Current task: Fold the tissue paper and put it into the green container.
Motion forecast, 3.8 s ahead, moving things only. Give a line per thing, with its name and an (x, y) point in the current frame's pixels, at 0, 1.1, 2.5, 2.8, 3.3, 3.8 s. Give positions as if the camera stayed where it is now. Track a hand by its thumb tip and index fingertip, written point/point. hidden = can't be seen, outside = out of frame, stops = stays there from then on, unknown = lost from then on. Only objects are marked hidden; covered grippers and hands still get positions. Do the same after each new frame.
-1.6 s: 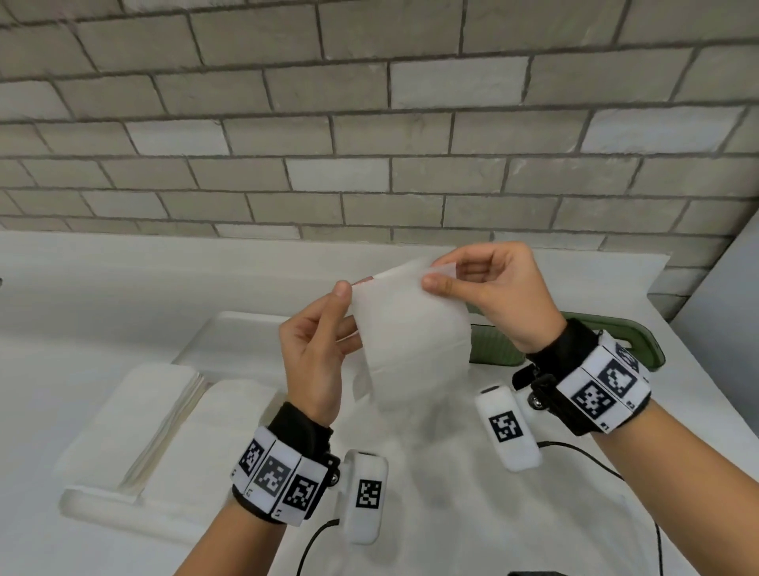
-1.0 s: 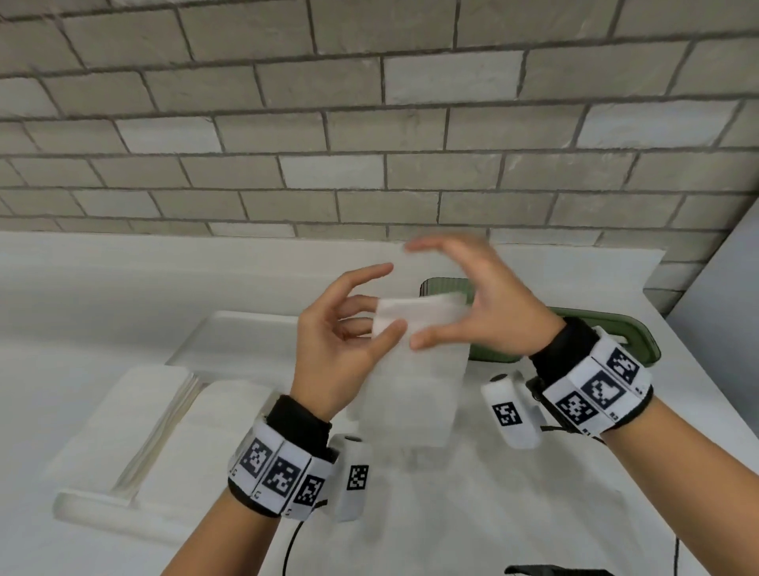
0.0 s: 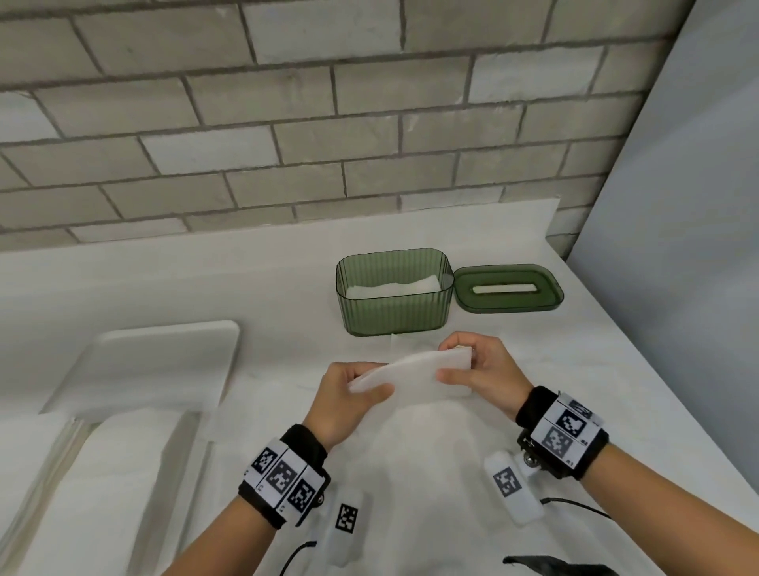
white tissue paper: (413, 375) (394, 285) (391, 293) stops
left hand: (392, 388)/(395, 381) (362, 291)/(361, 285) (288, 404)/(285, 387) (291, 479)/(270, 414) (264, 483)/(239, 486) (163, 479)/(154, 468)
right hand: (436, 378)/(442, 363) (430, 289)/(426, 285) (339, 373)/(332, 371) (326, 462)/(297, 404) (270, 408)/(276, 377) (263, 422)/(264, 389)

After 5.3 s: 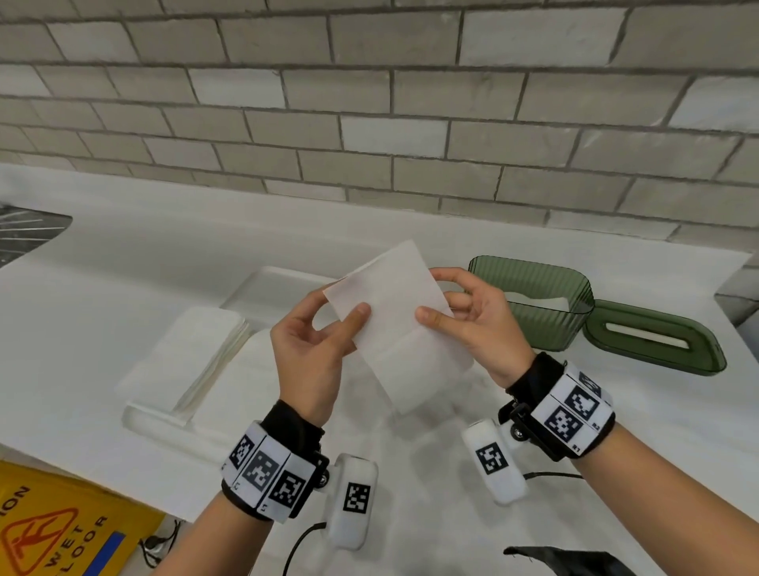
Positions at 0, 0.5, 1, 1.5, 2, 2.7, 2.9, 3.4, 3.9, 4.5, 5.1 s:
white tissue paper bunch: (397, 323) (359, 317) (314, 326) (311, 333) (380, 308) (462, 297) (472, 301) (481, 305) (506, 335) (512, 327) (468, 338)
white tissue sheet: hidden hidden (373, 403) (398, 393) (470, 251) hidden hidden hidden hidden hidden hidden
left hand: (361, 309)/(353, 286) (328, 300)/(287, 276) (299, 313)/(291, 298) (291, 312)/(285, 300) (360, 283)/(349, 247) (395, 242)/(405, 229) (421, 239)/(418, 232) (452, 274)/(433, 235) (487, 357)/(476, 333) (476, 320)/(476, 313) (458, 302)/(436, 277)
right hand: (418, 313)/(423, 278) (403, 330)/(407, 303) (378, 397)/(379, 358) (385, 386)/(356, 352) (502, 249)/(493, 199) (477, 300)/(479, 247) (485, 304)/(488, 250) (493, 319)/(538, 223) (534, 345)/(544, 341) (574, 412)/(567, 383) (605, 427)/(618, 416)

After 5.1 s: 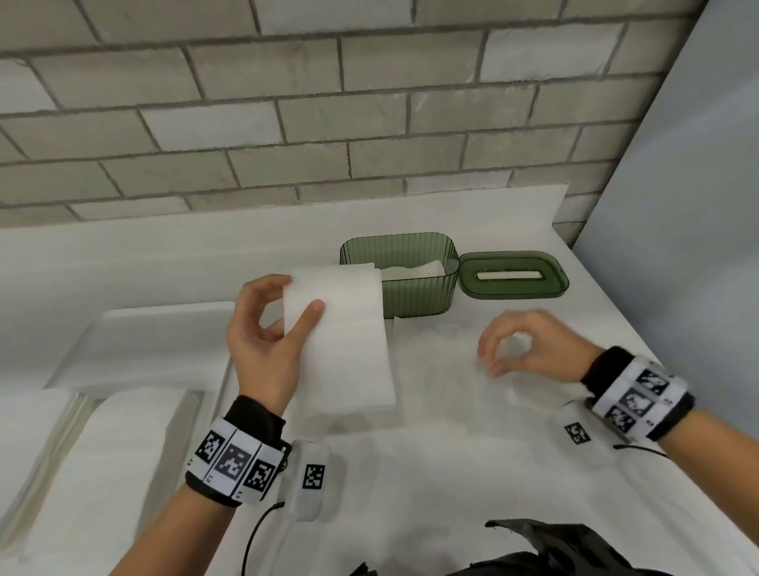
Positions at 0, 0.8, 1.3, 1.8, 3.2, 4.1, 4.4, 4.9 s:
white tissue paper bunch: (340, 338) (423, 316) (419, 303) (428, 313) (469, 316) (470, 331) (451, 358) (448, 348)
left hand: (319, 304)/(289, 283) (337, 262)/(369, 253) (396, 281)/(372, 243) (412, 302)/(392, 267) (455, 298)/(448, 271) (458, 316)/(441, 270) (453, 363)/(434, 289) (431, 367)/(430, 339)
right hand: (486, 377)/(493, 365) (449, 248)/(448, 248) (448, 238)/(450, 236) (572, 363)/(554, 345) (528, 358)/(515, 329) (458, 289)/(462, 250) (460, 330)/(458, 314) (470, 367)/(487, 345)

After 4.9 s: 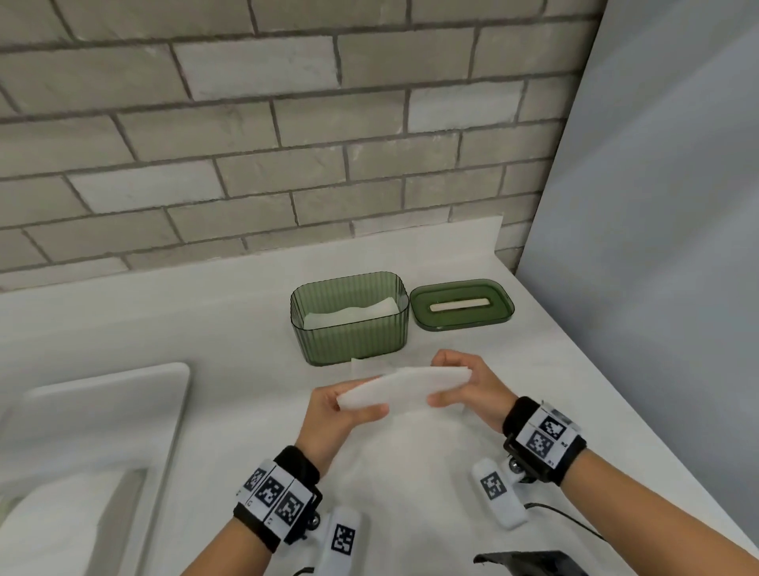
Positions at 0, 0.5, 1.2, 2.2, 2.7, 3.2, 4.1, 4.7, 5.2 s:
white tissue paper bunch: (403, 388) (402, 385) (343, 276) (348, 304) (348, 303) (349, 303) (353, 316) stops
left hand: (388, 410)/(385, 381) (385, 405)/(391, 380) (317, 290)/(290, 257) (323, 321)/(322, 316) (344, 312)/(337, 328) (333, 313)/(330, 318) (358, 287)/(361, 296) (410, 464)/(385, 412) (394, 416)/(384, 408)
right hand: (426, 405)/(439, 381) (411, 407)/(434, 387) (383, 280)/(397, 245) (382, 310)/(381, 306) (356, 318)/(369, 325) (369, 309)/(379, 309) (365, 300)/(361, 294) (438, 442)/(426, 409) (416, 425)/(420, 411)

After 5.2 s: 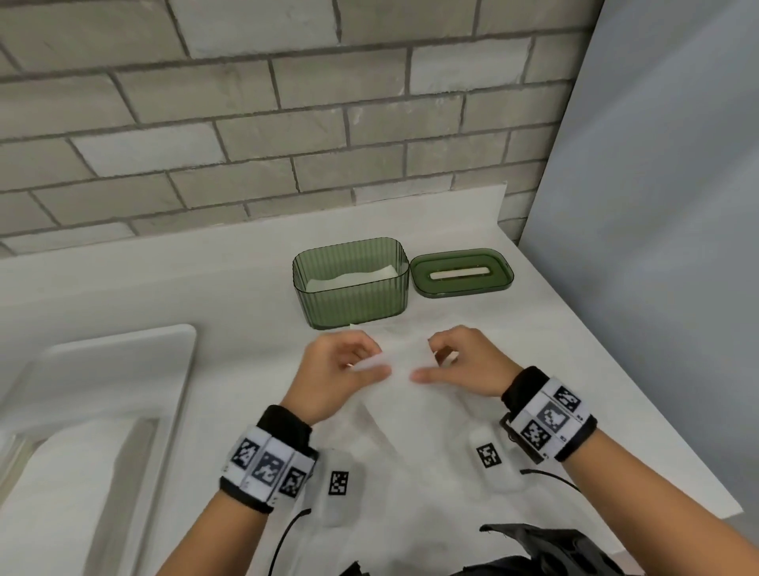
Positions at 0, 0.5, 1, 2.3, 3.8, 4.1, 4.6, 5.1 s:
white tissue paper bunch: (406, 398) (318, 349) (299, 373) (357, 336) (284, 371) (287, 364) (301, 337) (340, 343)
white tissue sheet: hidden hidden hidden hidden hidden (393, 393) (361, 369) hidden
left hand: (388, 370)/(378, 362) (292, 343)/(267, 321) (275, 366)/(274, 330) (301, 300)/(299, 280) (262, 348)/(252, 331) (267, 345)/(260, 330) (289, 334)/(277, 304) (289, 302)/(288, 287)
right hand: (410, 379)/(414, 367) (395, 418)/(407, 363) (389, 384)/(394, 345) (369, 332)/(356, 290) (391, 420)/(371, 383) (395, 434)/(387, 380) (359, 340)/(351, 325) (341, 312)/(340, 301)

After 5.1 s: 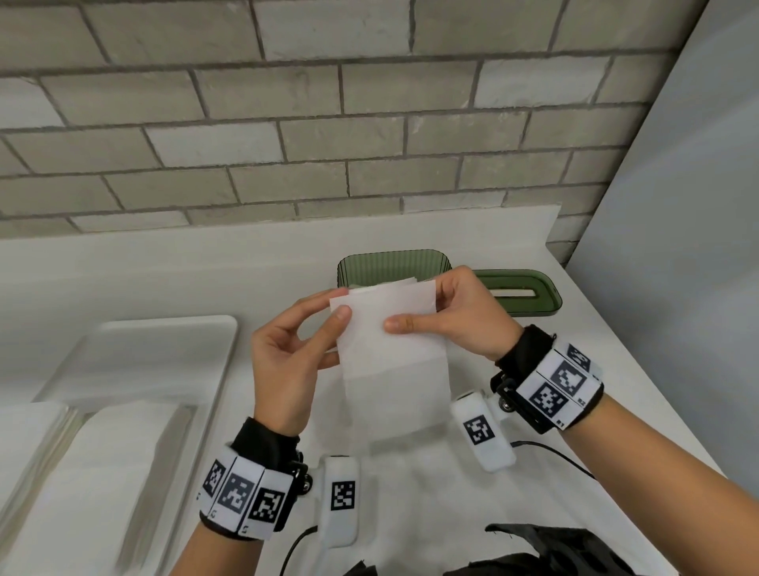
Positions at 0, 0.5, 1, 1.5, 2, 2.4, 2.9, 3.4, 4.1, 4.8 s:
white tissue paper bunch: (391, 359) (329, 355) (314, 368) (318, 384) (338, 388) (344, 386) (362, 377) (397, 385) (274, 352) (344, 354)
white tissue sheet: hidden hidden hidden hidden hidden (425, 406) (446, 425) hidden hidden hidden
white tissue sheet: hidden hidden hidden hidden hidden hidden hidden hidden (414, 396) (423, 415)
left hand: (346, 312)/(347, 297) (297, 320)/(292, 307) (296, 355)/(285, 332) (301, 363)/(291, 340) (323, 368)/(315, 343) (332, 365)/(324, 342) (350, 359)/(339, 326) (379, 350)/(369, 317) (257, 343)/(228, 308) (324, 346)/(318, 323)
right hand: (394, 327)/(392, 314) (429, 390)/(421, 376) (432, 422)/(416, 398) (434, 430)/(421, 389) (442, 441)/(429, 390) (446, 444)/(447, 412) (416, 385)/(414, 374) (371, 331)/(383, 325) (430, 427)/(403, 383) (389, 380)/(396, 374)

